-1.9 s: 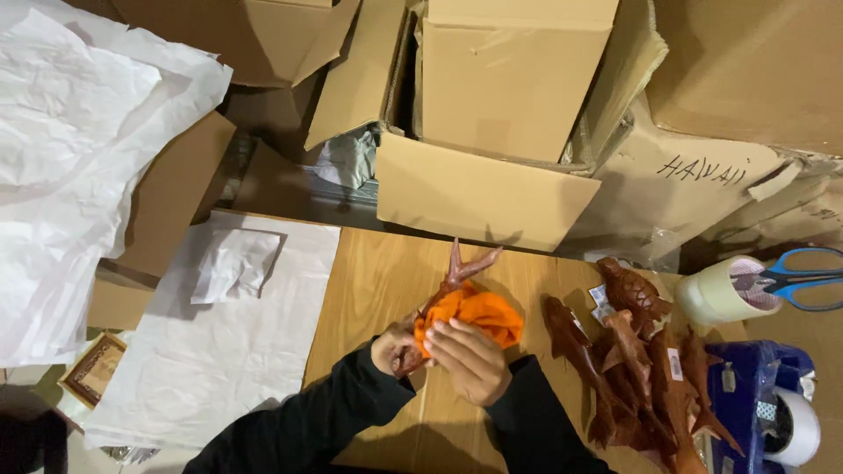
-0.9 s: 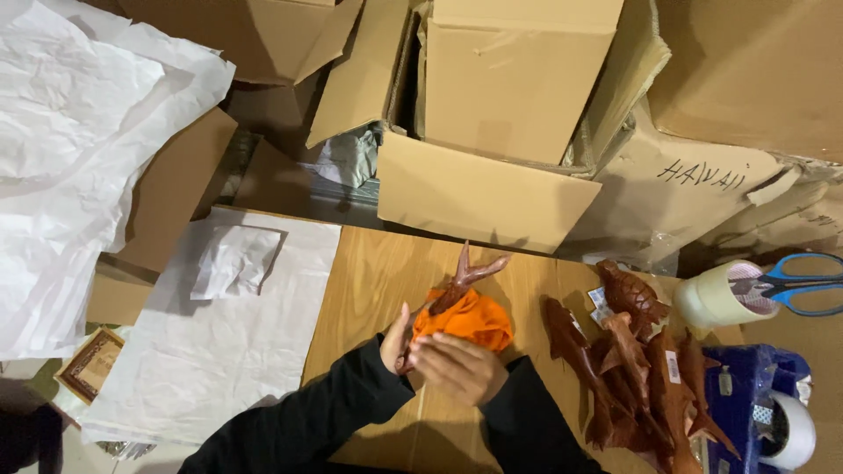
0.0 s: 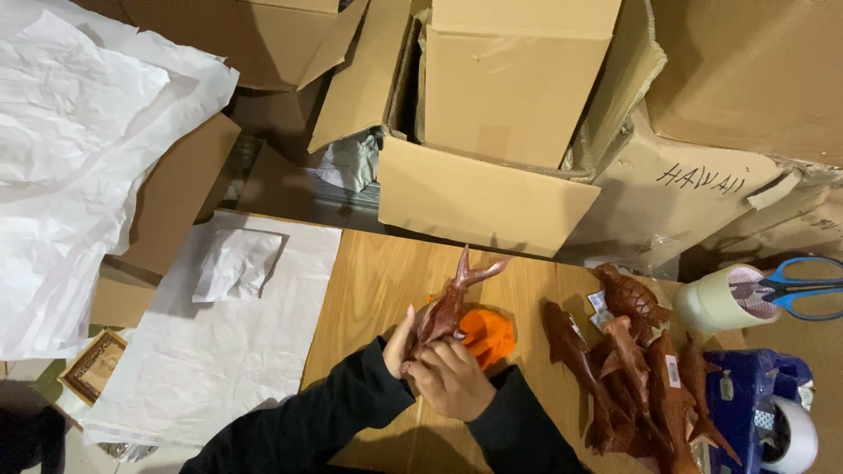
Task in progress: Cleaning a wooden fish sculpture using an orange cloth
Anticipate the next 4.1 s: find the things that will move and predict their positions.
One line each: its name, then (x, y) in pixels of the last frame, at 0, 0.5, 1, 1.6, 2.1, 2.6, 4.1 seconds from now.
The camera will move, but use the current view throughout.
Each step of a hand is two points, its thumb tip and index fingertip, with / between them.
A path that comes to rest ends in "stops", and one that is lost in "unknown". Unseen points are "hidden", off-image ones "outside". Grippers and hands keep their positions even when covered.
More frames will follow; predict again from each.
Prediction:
wooden fish sculpture: (441, 316) (433, 311) (438, 314) (437, 321) (435, 318) (449, 337) (429, 304)
orange cloth: (486, 336) (486, 333) (483, 329) (487, 330) (490, 325) (464, 313) (462, 341)
left hand: (410, 304)/(456, 311) (403, 300)/(454, 303) (415, 308)/(456, 315) (419, 309)/(455, 309) (425, 309)/(447, 287) (432, 326)/(457, 311) (418, 300)/(432, 283)
right hand: (417, 364)/(415, 364) (430, 358)/(423, 341) (449, 344)/(439, 329) (439, 335)/(431, 320) (450, 334)/(441, 321) (452, 333)/(454, 326) (420, 361)/(423, 363)

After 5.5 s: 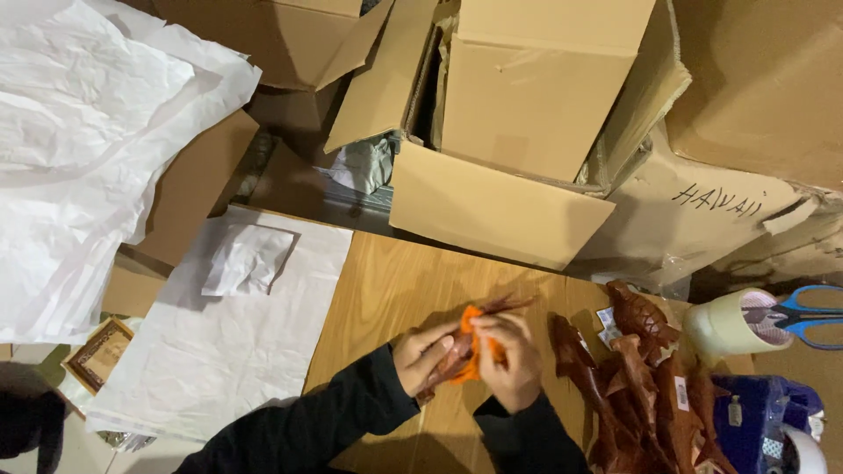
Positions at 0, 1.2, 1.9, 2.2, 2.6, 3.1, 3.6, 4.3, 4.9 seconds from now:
wooden fish sculpture: (458, 346) (458, 300) (465, 334) (461, 333) (460, 329) (460, 334) (452, 334) (459, 301) (461, 303)
orange cloth: (472, 345) (477, 343) (478, 354) (472, 353) (476, 357) (473, 359) (460, 360) (485, 335) (489, 334)
left hand: (449, 336)/(467, 321) (438, 314)/(453, 290) (458, 339)/(469, 317) (448, 324)/(462, 324) (428, 315)/(466, 310) (427, 313)/(462, 324) (423, 307)/(462, 316) (448, 339)/(451, 288) (444, 339)/(452, 289)
right hand: (479, 331)/(481, 329) (440, 353)/(440, 351) (492, 324)/(498, 327) (486, 322)/(489, 331) (489, 332)/(493, 336) (486, 326)/(480, 334) (465, 332)/(465, 334) (447, 339)/(448, 330) (447, 339)/(445, 327)

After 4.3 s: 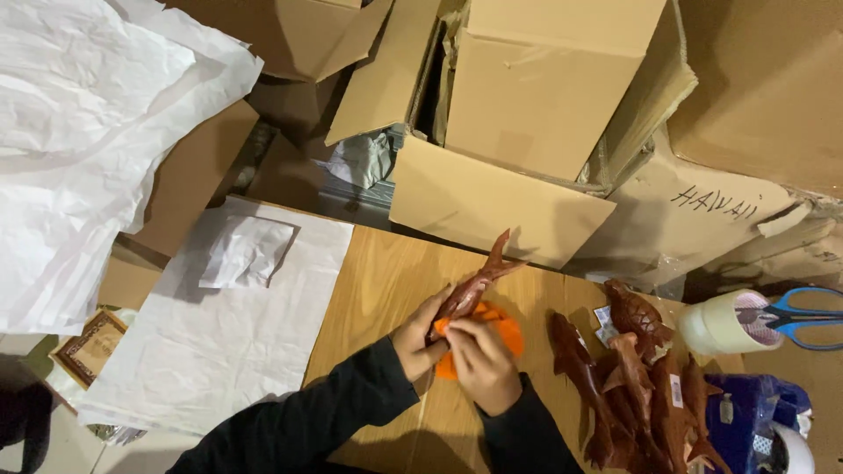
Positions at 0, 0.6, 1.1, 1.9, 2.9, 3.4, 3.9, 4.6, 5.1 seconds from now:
orange cloth: (489, 332) (493, 331) (466, 351) (485, 336) (471, 348) (486, 338) (465, 350) (467, 348) (472, 347)
left hand: (451, 336)/(454, 285) (446, 336)/(454, 286) (458, 336)/(461, 301) (451, 332)/(458, 302) (454, 330)/(454, 304) (451, 325)/(451, 300) (452, 331)/(452, 304) stops
right hand: (451, 335)/(452, 326) (450, 335)/(448, 323) (493, 311)/(488, 299) (450, 334)/(456, 321) (485, 325)/(486, 310) (525, 321)/(532, 321) (493, 317)/(484, 300) (495, 311)/(486, 306) (506, 308)/(496, 302)

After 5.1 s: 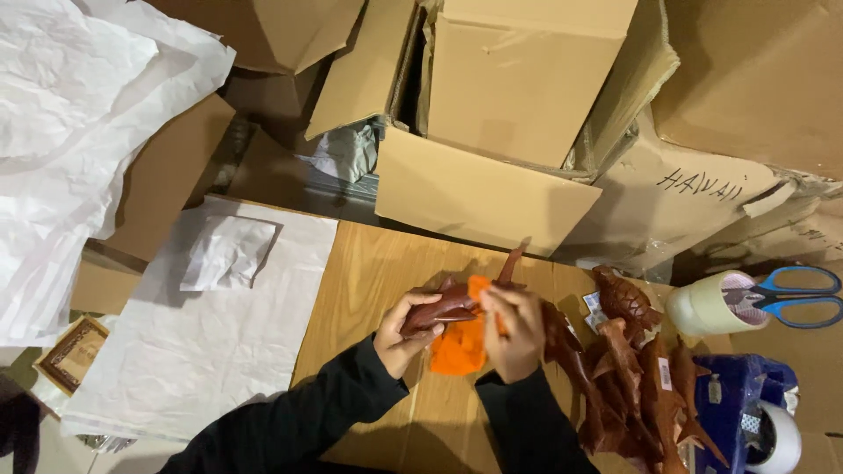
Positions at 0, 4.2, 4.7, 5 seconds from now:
wooden fish sculpture: (450, 307) (458, 307) (455, 300) (430, 285)
left hand: (443, 327)/(439, 302) (310, 429)/(320, 359) (451, 314)/(436, 273) (406, 263)/(406, 244)
right hand: (495, 301)/(484, 294) (472, 326)/(472, 323) (465, 329)/(466, 329) (458, 333)/(456, 332)

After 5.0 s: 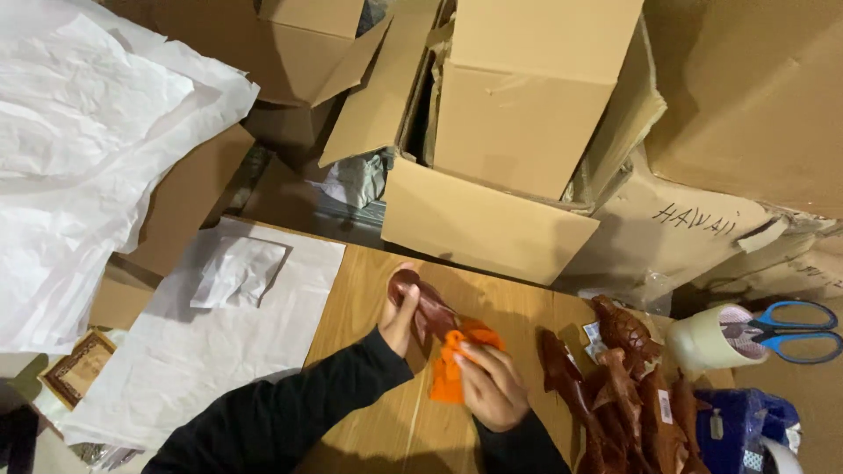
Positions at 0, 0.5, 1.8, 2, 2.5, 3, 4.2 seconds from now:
wooden fish sculpture: (435, 312) (414, 328) (428, 387) (429, 391) (434, 390) (431, 390) (448, 359)
orange cloth: (456, 365) (511, 405) (462, 412) (459, 420) (460, 418) (460, 422) (463, 408)
left hand: (413, 290)/(413, 271) (412, 279)/(448, 281) (447, 385)/(467, 324) (452, 383)/(467, 358) (458, 383)/(477, 331) (450, 381)/(465, 323) (457, 359)/(465, 326)
right hand: (461, 360)/(459, 359) (571, 350)/(577, 351) (473, 348)/(467, 340) (461, 343)/(453, 331) (485, 336)/(469, 325) (470, 334)/(456, 326) (492, 320)/(486, 316)

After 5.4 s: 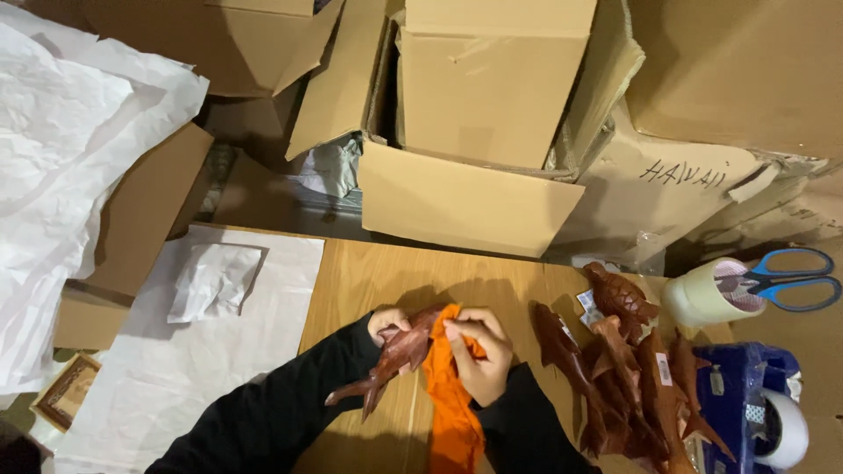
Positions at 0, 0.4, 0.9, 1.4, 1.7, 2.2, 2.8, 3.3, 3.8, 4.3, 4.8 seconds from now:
wooden fish sculpture: (403, 350) (408, 357) (407, 359) (402, 359) (399, 356) (399, 356) (419, 334) (424, 330) (434, 320) (420, 321) (421, 323)
orange cloth: (452, 395) (451, 406) (451, 410) (453, 411) (452, 408) (454, 411) (457, 390) (451, 424) (454, 399) (450, 402) (450, 395)
left hand: (414, 329)/(426, 353) (415, 323)/(435, 341) (418, 319)/(434, 343) (416, 321)/(424, 353) (412, 320)/(421, 353) (412, 323)/(420, 353) (423, 293)/(441, 312) (422, 288)/(439, 311) (427, 298)/(435, 279) (429, 298)/(426, 294) (429, 294)/(423, 294)
right hand: (451, 328)/(448, 323) (448, 325)/(450, 324) (449, 321)/(442, 317) (450, 322)/(444, 318) (446, 328)/(441, 323) (446, 327)/(445, 324) (475, 320)/(477, 318) (415, 358)/(411, 358) (451, 325)/(450, 319) (444, 332)/(442, 328) (459, 319)/(455, 314)

